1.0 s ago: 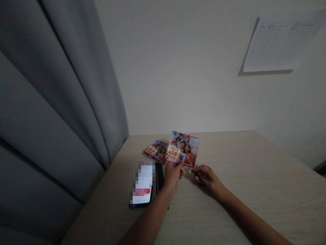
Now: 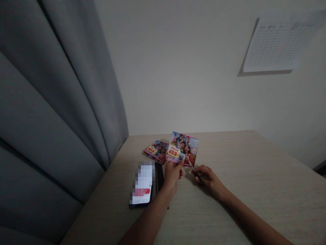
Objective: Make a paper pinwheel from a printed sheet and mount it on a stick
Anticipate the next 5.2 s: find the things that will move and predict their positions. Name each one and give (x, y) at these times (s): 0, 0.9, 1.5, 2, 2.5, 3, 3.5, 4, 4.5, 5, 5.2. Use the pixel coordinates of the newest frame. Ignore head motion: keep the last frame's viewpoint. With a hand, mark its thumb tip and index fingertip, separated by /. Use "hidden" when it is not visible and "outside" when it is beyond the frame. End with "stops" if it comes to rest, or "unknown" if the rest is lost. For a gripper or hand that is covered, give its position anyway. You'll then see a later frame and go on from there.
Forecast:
colorful printed square sheet: (182, 149) (184, 150) (185, 150) (184, 150) (184, 150) (184, 150) (183, 150) (181, 148) (185, 158) (192, 163) (193, 162)
black-handled scissors: (194, 170) (195, 171) (195, 171) (195, 171) (195, 171) (195, 171) (196, 171) (196, 172) (207, 155) (205, 159) (205, 160)
left hand: (186, 159)/(182, 163) (188, 160)/(183, 164) (188, 160)/(183, 165) (188, 160)/(183, 165) (188, 160)/(183, 164) (188, 161)/(183, 165) (186, 159)/(182, 163) (182, 158)/(179, 163) (187, 164)/(185, 165) (191, 171)/(188, 172) (189, 168)/(186, 169)
right hand: (195, 177)/(193, 174) (195, 176)/(194, 173) (195, 176)/(194, 175) (195, 176)/(194, 175) (195, 177)/(194, 174) (195, 177)/(194, 174) (196, 177)/(194, 169) (199, 179)/(195, 172) (208, 163)/(207, 156) (207, 166)/(205, 158) (208, 167)/(206, 159)

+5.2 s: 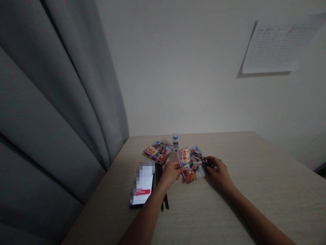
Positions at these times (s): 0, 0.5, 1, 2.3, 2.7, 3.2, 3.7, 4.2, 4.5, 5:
colorful printed square sheet: (192, 163) (195, 157) (194, 157) (192, 154) (192, 155) (191, 153) (188, 149) (180, 146) (178, 145) (176, 144)
black-handled scissors: (205, 161) (209, 159) (208, 160) (203, 163) (203, 163) (203, 162) (205, 160) (203, 161) (200, 164) (196, 169)
left hand: (189, 168)/(186, 169) (186, 164)/(184, 168) (187, 164)/(185, 167) (191, 166)/(190, 165) (192, 168)/(191, 166) (192, 169)/(190, 168) (189, 164)/(186, 164) (184, 160)/(182, 162) (182, 159)/(180, 161) (181, 158)/(178, 160)
right hand: (208, 167)/(205, 159) (209, 164)/(208, 158) (207, 165)/(208, 157) (203, 168)/(202, 160) (203, 169)/(202, 160) (202, 168)/(202, 160) (204, 163)/(205, 160) (202, 166)/(202, 163) (200, 169)/(200, 168) (197, 175)/(196, 173)

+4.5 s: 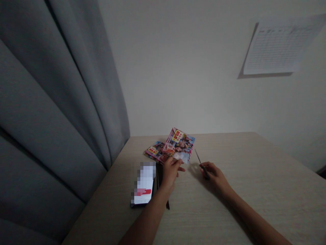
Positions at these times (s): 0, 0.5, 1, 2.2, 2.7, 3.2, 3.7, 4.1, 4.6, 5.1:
black-handled scissors: (201, 165) (197, 169) (194, 172) stops
right hand: (201, 169)/(200, 168) (198, 175)/(197, 174) (197, 180)/(195, 176) stops

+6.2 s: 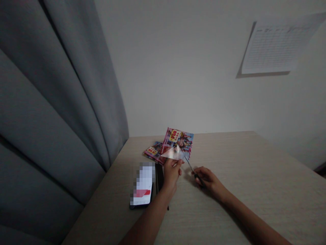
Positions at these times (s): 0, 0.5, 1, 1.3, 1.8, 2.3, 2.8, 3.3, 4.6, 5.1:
colorful printed square sheet: (178, 144) (178, 144) (178, 144) (178, 144) (182, 146) (182, 146) (182, 146) (183, 147) (184, 147) (185, 148)
left hand: (184, 159)/(181, 160) (184, 159)/(181, 161) (183, 159)/(181, 161) (184, 159)/(181, 161) (186, 161)/(182, 165) (186, 161)/(181, 165) (186, 161)/(181, 165) (188, 162)/(183, 165) (188, 162)/(184, 166) (189, 163)/(186, 165)

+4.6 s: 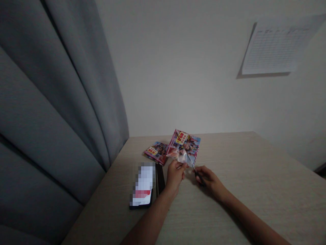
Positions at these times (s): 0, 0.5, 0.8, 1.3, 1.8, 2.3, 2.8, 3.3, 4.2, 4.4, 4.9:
colorful printed square sheet: (184, 148) (186, 148) (186, 148) (185, 149) (186, 148) (186, 148) (187, 148) (182, 148) (193, 163) (192, 164) (192, 161)
black-handled scissors: (195, 169) (195, 169) (195, 169) (195, 169) (195, 169) (195, 169) (195, 169) (195, 169) (208, 158) stops
left hand: (188, 163)/(184, 166) (190, 164)/(186, 166) (190, 164)/(186, 166) (190, 164)/(186, 166) (189, 164)/(186, 166) (189, 164)/(186, 165) (188, 163)/(185, 165) (183, 158)/(181, 163) (188, 163)/(184, 169) (187, 163)/(183, 169) (183, 158)/(181, 166)
right hand: (195, 177)/(194, 174) (195, 176)/(195, 173) (195, 176)/(195, 173) (195, 176)/(195, 174) (195, 176)/(195, 174) (196, 176)/(195, 174) (196, 176)/(194, 171) (196, 179)/(193, 171) (208, 167)/(206, 159) stops

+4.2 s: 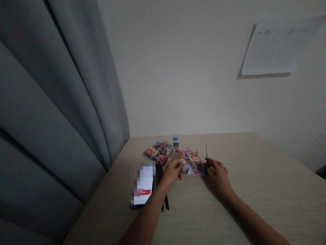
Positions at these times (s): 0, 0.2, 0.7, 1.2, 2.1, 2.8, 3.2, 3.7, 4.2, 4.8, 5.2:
colorful printed square sheet: (192, 163) (192, 164) (192, 161) (194, 160) (192, 158) (186, 151) (181, 147) (175, 145) stops
black-handled scissors: (207, 159) (205, 161) (207, 159) (207, 159) (206, 159) (204, 161) (203, 162) (199, 167) (197, 169) (195, 172) (195, 172)
left hand: (187, 163)/(183, 168) (186, 163)/(183, 169) (183, 158)/(180, 166) (189, 167)/(187, 165) (192, 168)/(190, 167) (186, 162)/(183, 161) (182, 158)/(179, 161) (178, 156)/(176, 158) stops
right hand: (207, 167)/(206, 159) (207, 168)/(205, 160) (207, 167)/(207, 159) (206, 166)/(207, 158) (205, 167)/(204, 159) (203, 167)/(202, 160) (202, 168)/(200, 163) (200, 174)/(198, 172) unknown

